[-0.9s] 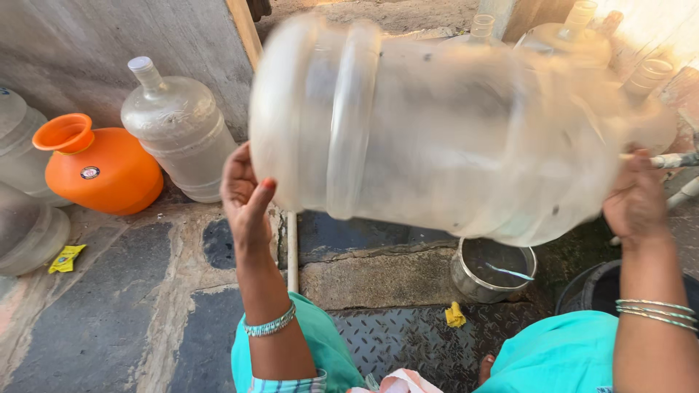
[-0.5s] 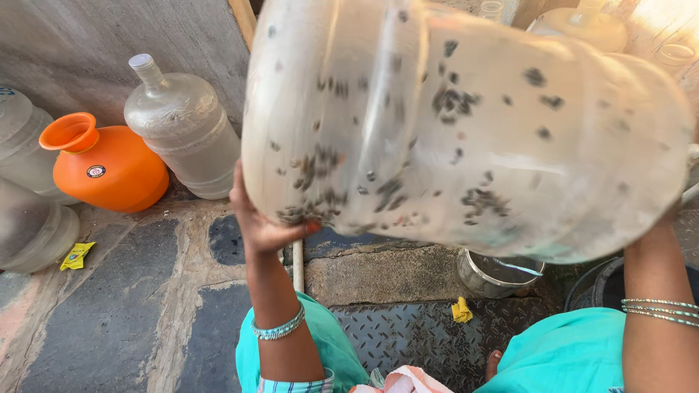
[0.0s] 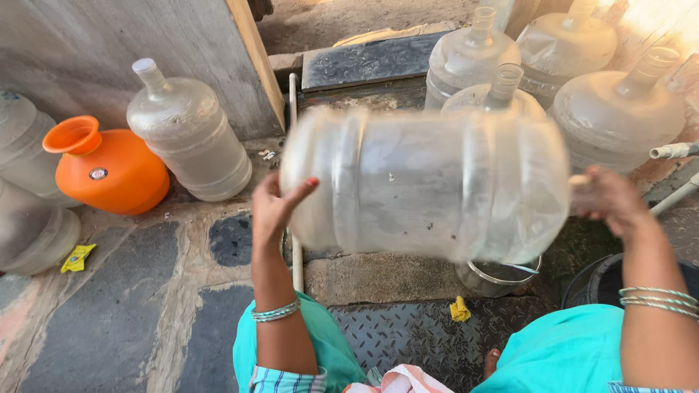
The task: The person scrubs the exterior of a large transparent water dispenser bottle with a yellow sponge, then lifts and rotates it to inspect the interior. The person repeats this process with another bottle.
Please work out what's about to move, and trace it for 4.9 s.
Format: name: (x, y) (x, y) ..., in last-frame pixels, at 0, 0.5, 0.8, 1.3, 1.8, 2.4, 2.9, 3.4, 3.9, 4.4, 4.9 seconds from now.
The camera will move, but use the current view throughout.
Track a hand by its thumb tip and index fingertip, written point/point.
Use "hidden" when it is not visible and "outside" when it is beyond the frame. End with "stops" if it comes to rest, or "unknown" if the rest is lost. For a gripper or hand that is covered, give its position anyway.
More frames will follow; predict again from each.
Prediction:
large transparent water bottle: (428, 183) (473, 138) (428, 217) (451, 127) (421, 228) (454, 146) (431, 167) (486, 197) (486, 108) (450, 136) (432, 120)
left hand: (312, 187)/(292, 175) (322, 257)/(274, 153) (331, 179)/(303, 183) (313, 228)/(238, 141) (330, 184)/(294, 196) (301, 195)/(245, 141) (285, 174)/(280, 166) (336, 182)/(339, 189) (335, 139)/(286, 69) (351, 164)/(288, 126) (265, 164)/(257, 127)
right hand: (595, 171)/(578, 187) (641, 135)/(609, 145) (571, 186)/(560, 208) (667, 141)/(630, 149) (575, 185)/(552, 207) (643, 152)/(611, 162) (633, 158)/(617, 169) outside/(682, 152) (671, 143)/(648, 145) (579, 173)/(554, 186) (614, 157)/(585, 144)

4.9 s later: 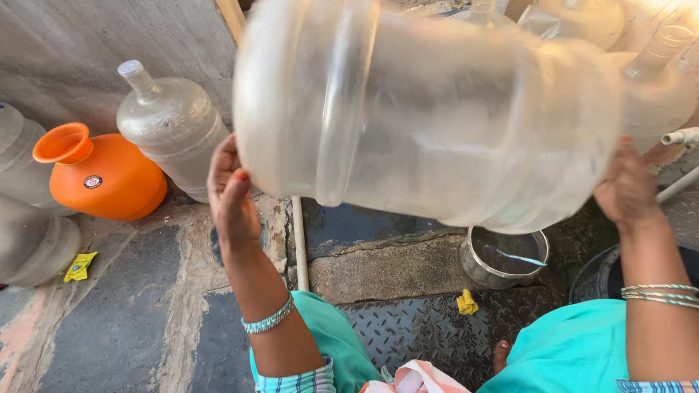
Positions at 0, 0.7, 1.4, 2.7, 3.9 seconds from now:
large transparent water bottle: (431, 115) (427, 218) (445, 136) (414, 179) (599, 206)
left hand: (260, 172)/(249, 131) (332, 178)/(303, 188) (339, 170)/(278, 127) (312, 157)/(274, 151) (651, 213)/(660, 86)
right hand: (620, 142)/(589, 130) (571, 183)/(559, 208) (611, 153)/(579, 154) (567, 183)/(543, 186) (483, 173)/(465, 155)

